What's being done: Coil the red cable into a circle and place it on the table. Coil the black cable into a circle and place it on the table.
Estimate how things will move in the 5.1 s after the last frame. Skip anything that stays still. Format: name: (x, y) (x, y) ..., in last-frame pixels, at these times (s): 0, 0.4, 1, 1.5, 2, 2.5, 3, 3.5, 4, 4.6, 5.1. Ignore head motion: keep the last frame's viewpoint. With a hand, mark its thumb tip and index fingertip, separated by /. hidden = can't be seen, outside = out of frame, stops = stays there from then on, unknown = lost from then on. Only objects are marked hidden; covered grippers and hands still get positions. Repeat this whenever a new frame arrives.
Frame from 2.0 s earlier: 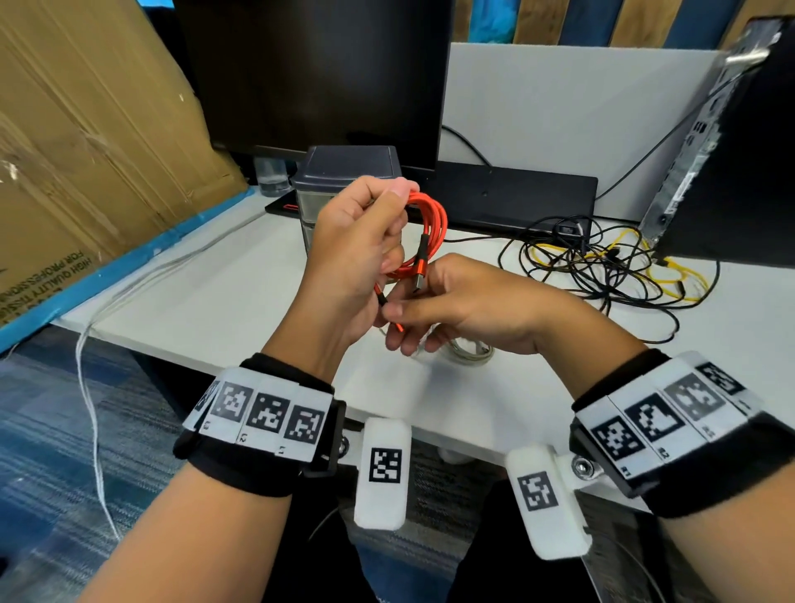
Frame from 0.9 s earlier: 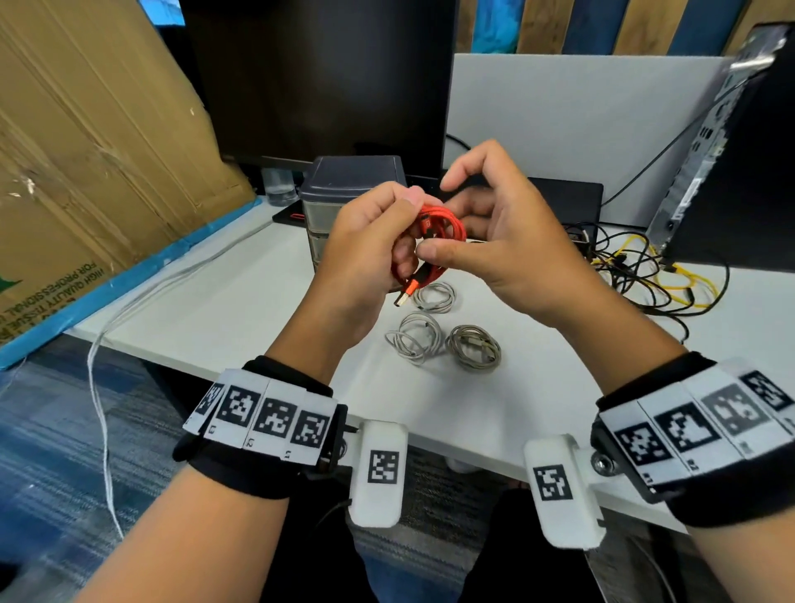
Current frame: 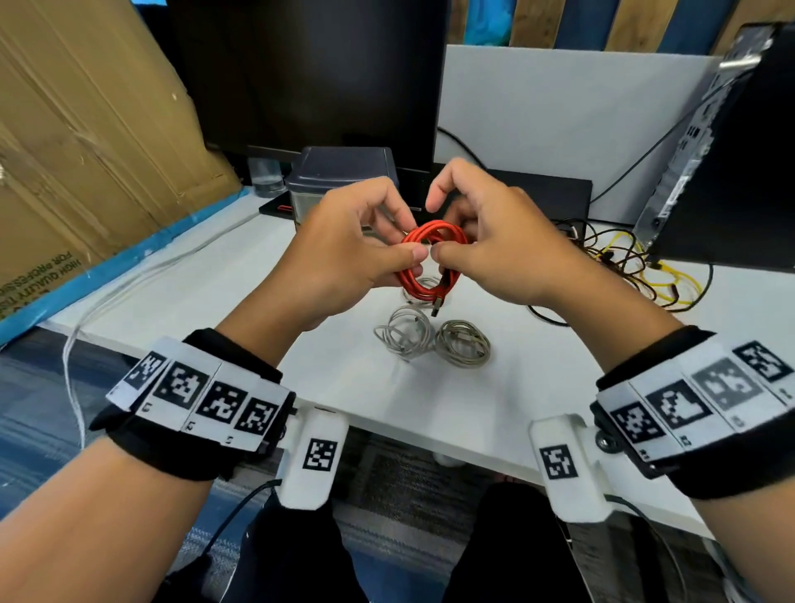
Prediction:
red cable: (431, 261) (440, 233) (442, 231) (430, 247) (427, 261) stops
thick black cable: (602, 264) (602, 264) (602, 264) (602, 264) (602, 264) (602, 264) (687, 242) (712, 144) (768, 92) (692, 120) (658, 133)
left hand: (423, 252)/(410, 233) (430, 220)/(416, 207) (432, 216)/(420, 209) (419, 247)/(403, 262) (426, 238)/(422, 247) (550, 276)/(551, 278) (547, 304)/(552, 303) (548, 182)/(545, 193) (659, 110)/(650, 125) (590, 51)/(598, 90) (567, 56)/(578, 96)
right hand: (434, 249)/(435, 211) (438, 222)/(439, 202) (446, 232)/(456, 231) (438, 251)/(440, 248) (455, 247)/(460, 249) (606, 268)/(603, 259) (627, 248)/(632, 256) (648, 103)/(656, 115) outside/(658, 3) (653, 275)/(597, 253) (641, 257)/(640, 256)

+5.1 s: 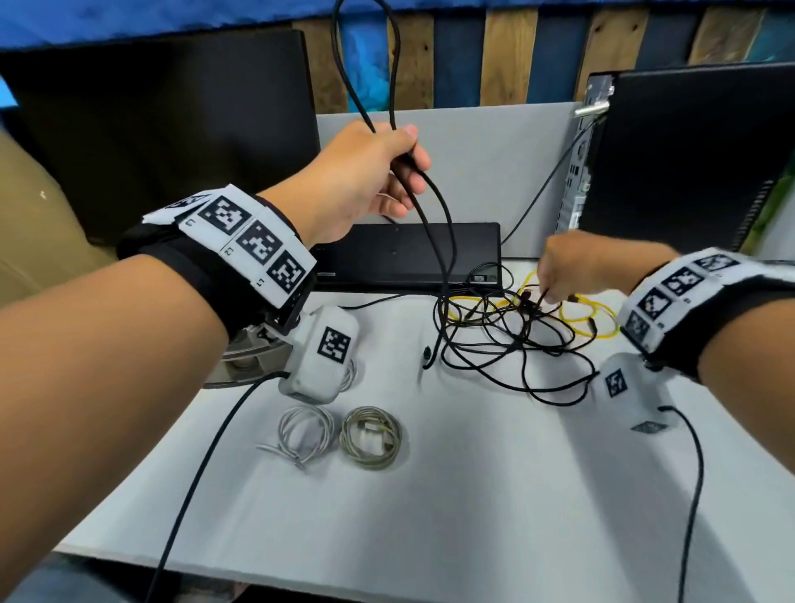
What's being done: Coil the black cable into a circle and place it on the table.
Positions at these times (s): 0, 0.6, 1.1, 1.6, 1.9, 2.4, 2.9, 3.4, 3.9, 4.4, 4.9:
thick black cable: (437, 236) (433, 203) (411, 131) (339, 169) (289, 307) (318, 311) (278, 279) (268, 286) (245, 448) (244, 352) (267, 370)
left hand: (407, 128)/(426, 165) (400, 126)/(432, 162) outside outside outside (136, 467)/(195, 511) (100, 365)/(113, 427) (75, 353)/(107, 384) (126, 359)/(216, 380) (118, 385)/(191, 392) (180, 414)/(232, 434)
right hand: (548, 301)/(546, 299) (497, 102)/(479, 77) (464, 210)/(465, 248) (345, 237)/(371, 279) (222, 514)/(272, 535) (283, 569)/(247, 523) (238, 341)/(256, 397) (248, 359)/(247, 402) (163, 577)/outside (221, 380)/(249, 431) (179, 400)/(230, 423)

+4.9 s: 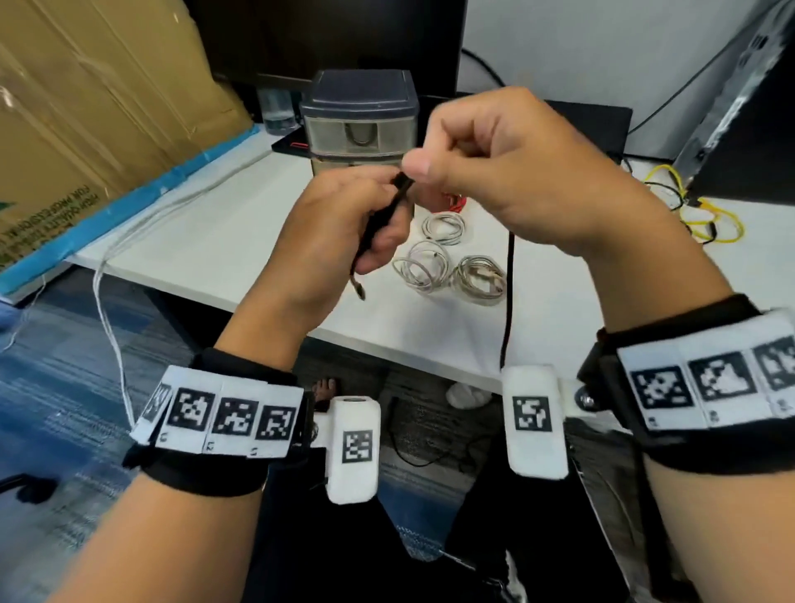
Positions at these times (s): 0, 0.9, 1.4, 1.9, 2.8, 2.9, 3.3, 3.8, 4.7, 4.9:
thick black cable: (383, 218) (406, 230) (394, 208) (384, 177) (399, 178) (375, 173) (383, 186) (382, 185) (369, 136) (379, 177)
left hand: (387, 189)/(419, 219) (385, 171)/(437, 191) (388, 153)/(444, 215) (391, 180)/(418, 188) (400, 157)/(448, 176) (380, 137)/(419, 125) (381, 132)/(408, 205) (394, 108)/(422, 134) (379, 62)/(412, 82) (403, 125)/(410, 188)
right hand: (407, 165)/(438, 196) (426, 170)/(429, 220) (423, 146)/(450, 190) (383, 237)/(412, 275) (436, 116)/(455, 164) (412, 166)/(427, 210) (417, 147)/(447, 191) (380, 233)/(407, 265) (398, 201)/(420, 245) (400, 152)/(423, 178)

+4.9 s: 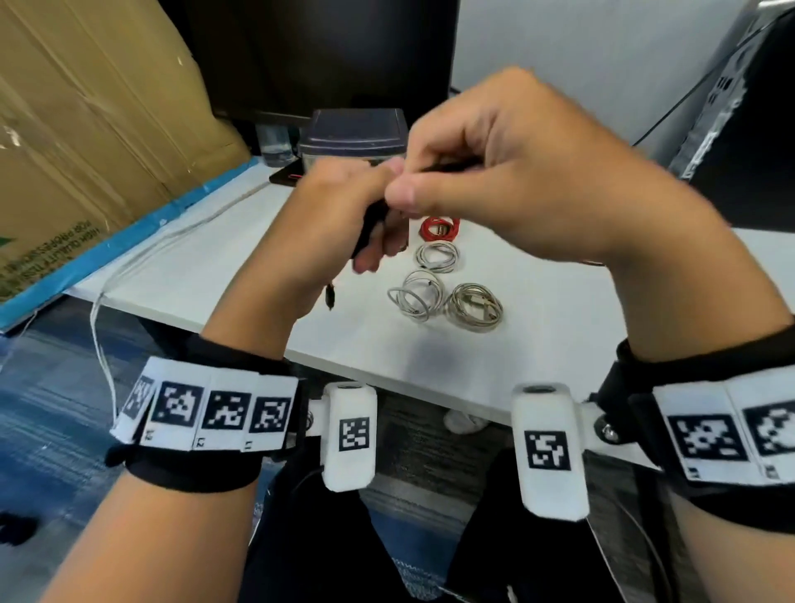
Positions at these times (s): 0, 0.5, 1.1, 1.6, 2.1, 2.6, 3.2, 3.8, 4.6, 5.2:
thick black cable: (375, 218) (396, 259) (406, 262) (379, 256) (377, 261) (398, 258) (374, 226) (380, 196) (414, 220) (433, 207)
left hand: (398, 168)/(405, 226) (390, 173)/(415, 224) (392, 202)/(407, 222) (370, 207)/(370, 224) (372, 218)/(366, 235) (375, 218)/(397, 219) (386, 178)/(385, 187) (389, 148)/(394, 160) (409, 204)/(421, 182) (439, 201)/(433, 189)
right hand: (395, 196)/(417, 219) (377, 190)/(395, 240) (399, 204)/(403, 253) (426, 235)/(415, 252) (420, 197)/(397, 204) (414, 231)/(398, 232) (369, 285)/(360, 279) (400, 244)/(402, 245) (417, 234)/(425, 153) (441, 222)/(430, 152)

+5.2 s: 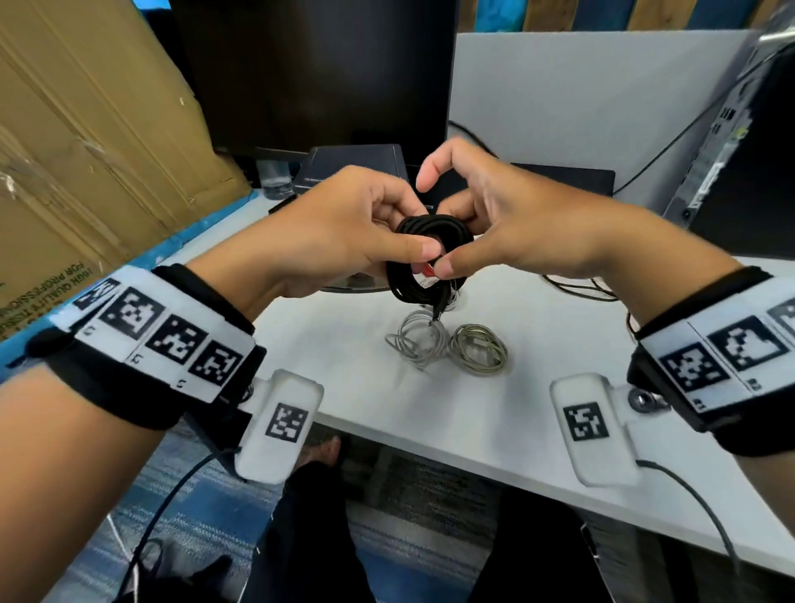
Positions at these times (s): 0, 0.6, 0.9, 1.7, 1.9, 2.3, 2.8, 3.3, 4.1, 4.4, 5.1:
thick black cable: (429, 259) (416, 241) (429, 256) (462, 220) (484, 230) (500, 289) (491, 308) stops
thin black cable: (584, 286) (584, 286) (584, 286) (584, 286) (584, 286) (584, 286) (584, 286) (584, 286) (760, 161) outside outside
left hand: (436, 251)/(428, 238) (407, 235)/(410, 231) (426, 252)/(424, 243) (452, 206)/(444, 195) (466, 212)/(463, 211) (483, 282)/(476, 282) (476, 292)/(470, 292) (516, 250)/(513, 259) (593, 200)/(569, 183) (536, 105)/(544, 152) (579, 2)/outside
right hand: (438, 271)/(425, 199) (417, 249)/(416, 200) (433, 265)/(434, 220) (454, 226)/(477, 196) (475, 235)/(494, 223) (495, 299)/(504, 286) (480, 305)/(496, 297) (537, 265)/(531, 265) (625, 138)/(615, 153) (630, 53)/(636, 36) (534, 219)/(522, 189)

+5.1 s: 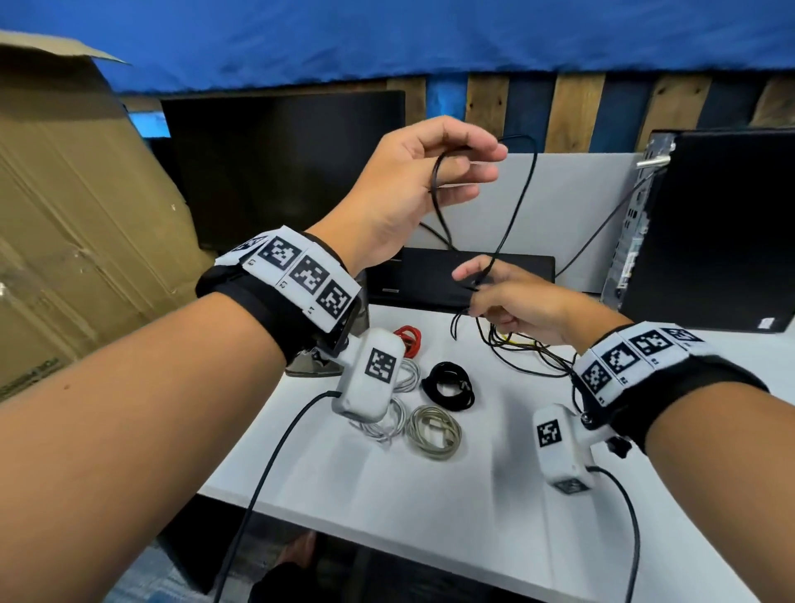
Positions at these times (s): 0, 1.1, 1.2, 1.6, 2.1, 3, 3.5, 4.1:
thin black cable: (491, 218) (455, 212) (451, 190) (372, 123) (410, 215) (214, 459) (300, 541) (313, 462)
left hand: (468, 165)/(485, 153) (469, 185)/(488, 225) (466, 168)/(490, 206) (349, 78)/(394, 109) (379, 173)/(415, 193) (322, 352)/(351, 391) (334, 462)/(331, 502) (307, 393)/(301, 432)
right hand: (471, 309)/(459, 285) (463, 107)/(460, 113) (472, 121)/(475, 81) (495, 311)/(485, 322) (550, 160)/(531, 176) (381, 304)/(367, 329) (349, 389)/(328, 405) (362, 363)/(351, 379)

